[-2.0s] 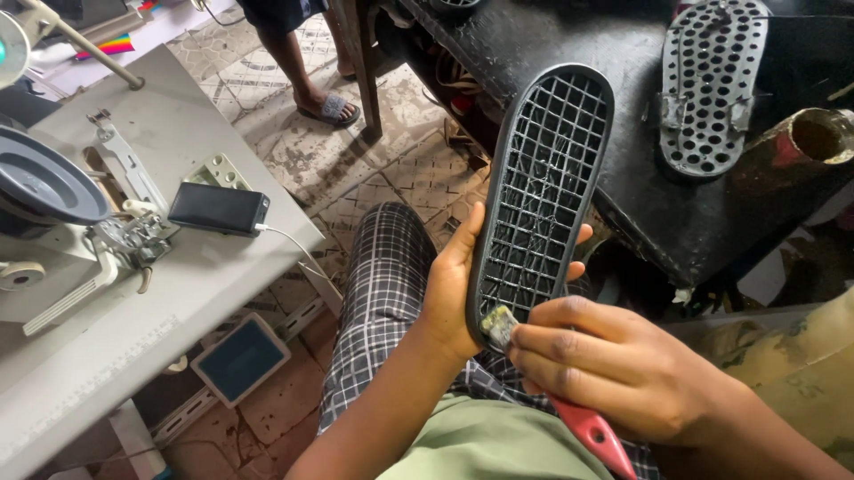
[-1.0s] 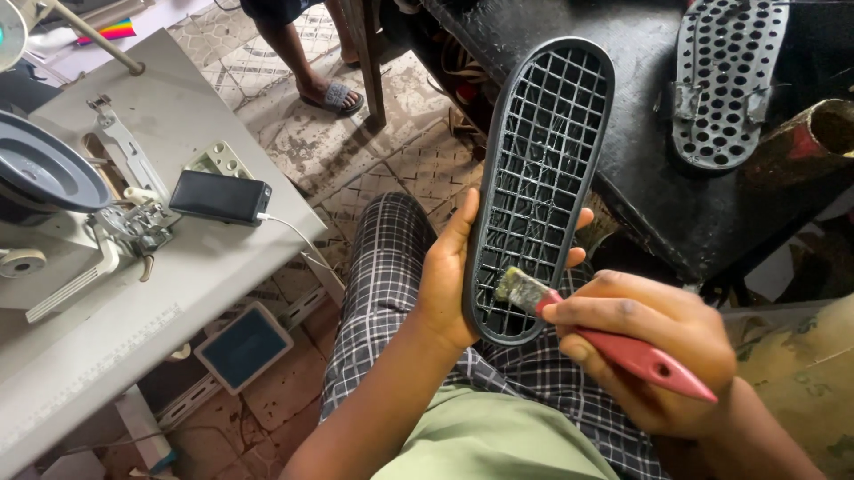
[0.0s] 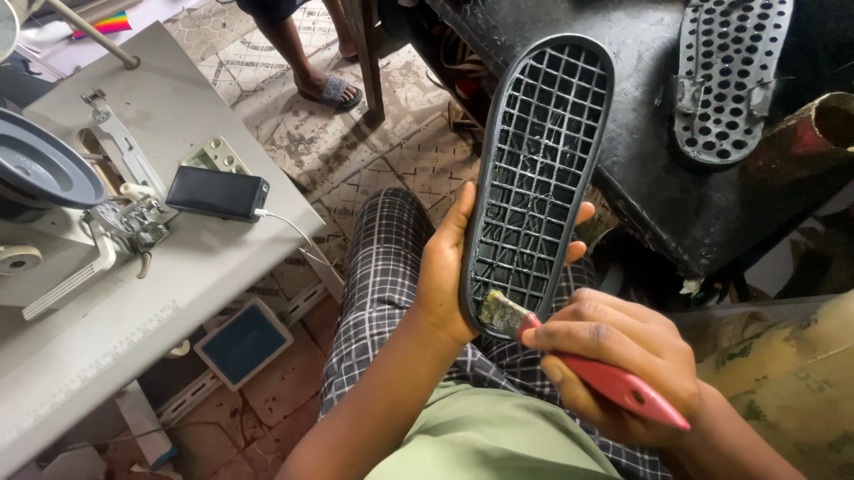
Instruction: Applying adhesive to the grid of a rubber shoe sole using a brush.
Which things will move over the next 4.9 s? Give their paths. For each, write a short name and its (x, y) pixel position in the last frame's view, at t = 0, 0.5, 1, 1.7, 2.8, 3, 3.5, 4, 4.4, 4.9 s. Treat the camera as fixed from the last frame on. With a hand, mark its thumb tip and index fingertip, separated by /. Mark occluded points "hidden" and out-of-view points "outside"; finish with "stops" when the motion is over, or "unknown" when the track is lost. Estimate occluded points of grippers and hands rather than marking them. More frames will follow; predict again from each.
red-handled glue brush: (583, 364) (584, 352) (587, 373) (603, 348) (597, 332) (610, 326) (614, 314) (602, 316) (606, 342) (628, 308)
right hand: (545, 349)/(539, 321) (543, 337)/(539, 315) (543, 355)/(543, 331) (579, 354)/(560, 330) (580, 344)/(562, 334) (589, 342)/(571, 335) (594, 330)/(567, 322) (580, 331)/(556, 320) (579, 349)/(560, 334) (602, 319)/(582, 313)

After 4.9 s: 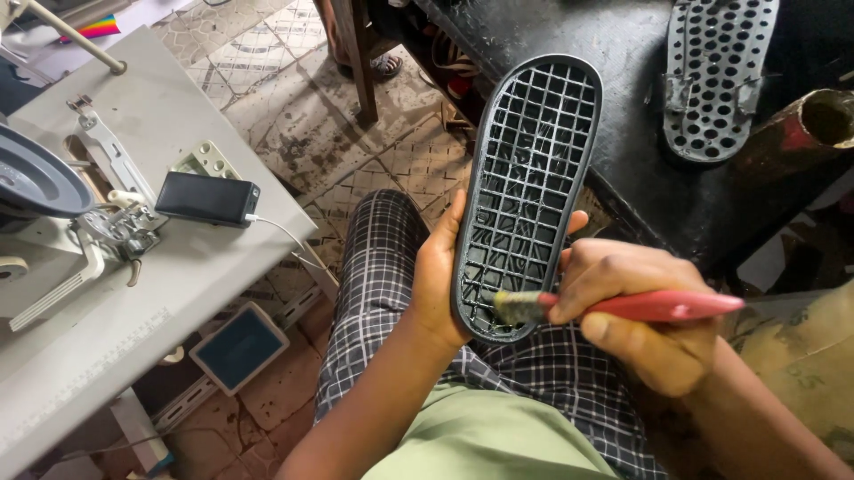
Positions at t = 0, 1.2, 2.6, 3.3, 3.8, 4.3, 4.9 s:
black rubber grid sole: (527, 196) (519, 207) (531, 205) (530, 212) (518, 203) (527, 203) (549, 210)
red-handled glue brush: (618, 307) (570, 302) (565, 293) (551, 319) (547, 341) (573, 297) (571, 235)
left hand: (459, 190)/(544, 180) (454, 198)/(540, 188) (465, 207)/(539, 203) (468, 208)/(543, 208) (462, 197)/(541, 193) (459, 208)/(532, 199) (481, 213)/(528, 220)
right hand: (592, 317)/(573, 312) (544, 321)/(541, 301) (532, 295)/(541, 286) (533, 323)/(528, 315) (529, 327)/(534, 327) (544, 292)/(555, 291) (541, 243)/(551, 236)

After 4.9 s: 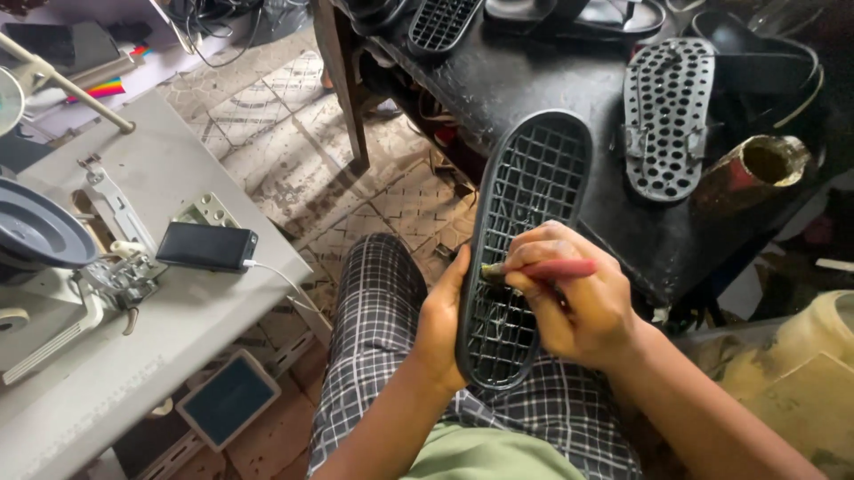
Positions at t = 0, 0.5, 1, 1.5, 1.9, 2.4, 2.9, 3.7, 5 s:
black rubber grid sole: (523, 245) (522, 253) (517, 251) (522, 255) (530, 254) (520, 261) (517, 265) (531, 260) (523, 253)
red-handled glue brush: (538, 269) (582, 238) (590, 263) (583, 244) (553, 286) (518, 322) (513, 333) (542, 302) (586, 314)
left hand: (461, 250)/(504, 255) (462, 252)/(521, 255) (454, 251)/(518, 255) (456, 253)/(519, 251) (460, 261)/(497, 257) (454, 261)/(488, 261) (453, 264)/(485, 272) (464, 260)/(500, 270) (459, 256)/(503, 260)
right hand: (512, 277)/(519, 271) (553, 238)/(558, 239) (559, 270)/(564, 268) (555, 240)/(561, 244) (534, 286)/(532, 293) (513, 313)/(502, 311) (503, 317)/(503, 313) (522, 300)/(516, 288) (560, 319)/(561, 293)

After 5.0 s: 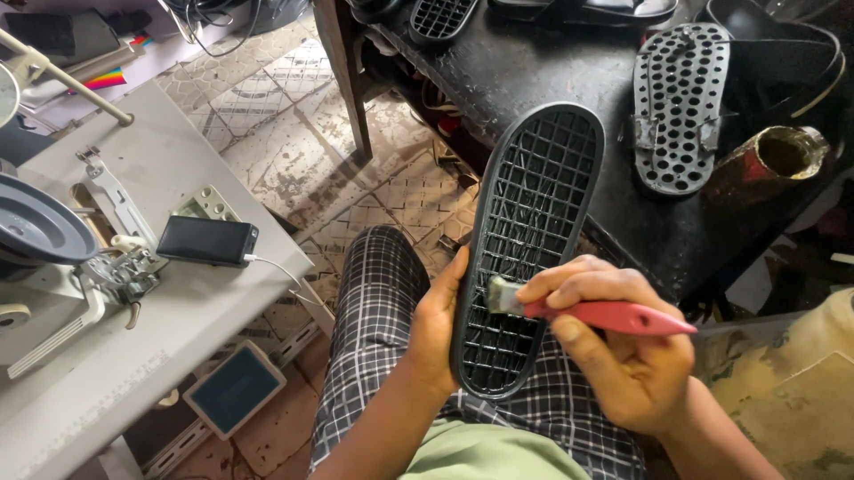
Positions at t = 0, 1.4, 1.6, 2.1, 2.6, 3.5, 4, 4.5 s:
red-handled glue brush: (590, 311) (587, 283) (583, 277) (578, 280) (562, 294) (580, 305) (591, 311) (515, 332)
left hand: (460, 250)/(505, 254) (463, 250)/(505, 252) (467, 252)/(511, 253) (466, 251)/(510, 255) (468, 252)/(511, 254) (460, 243)/(538, 234) (459, 253)/(512, 245) (446, 247)/(517, 235)
right hand: (563, 315)/(564, 289) (561, 303)/(560, 277) (558, 291)/(560, 264) (547, 293)/(552, 271) (531, 303)/(536, 282) unknown

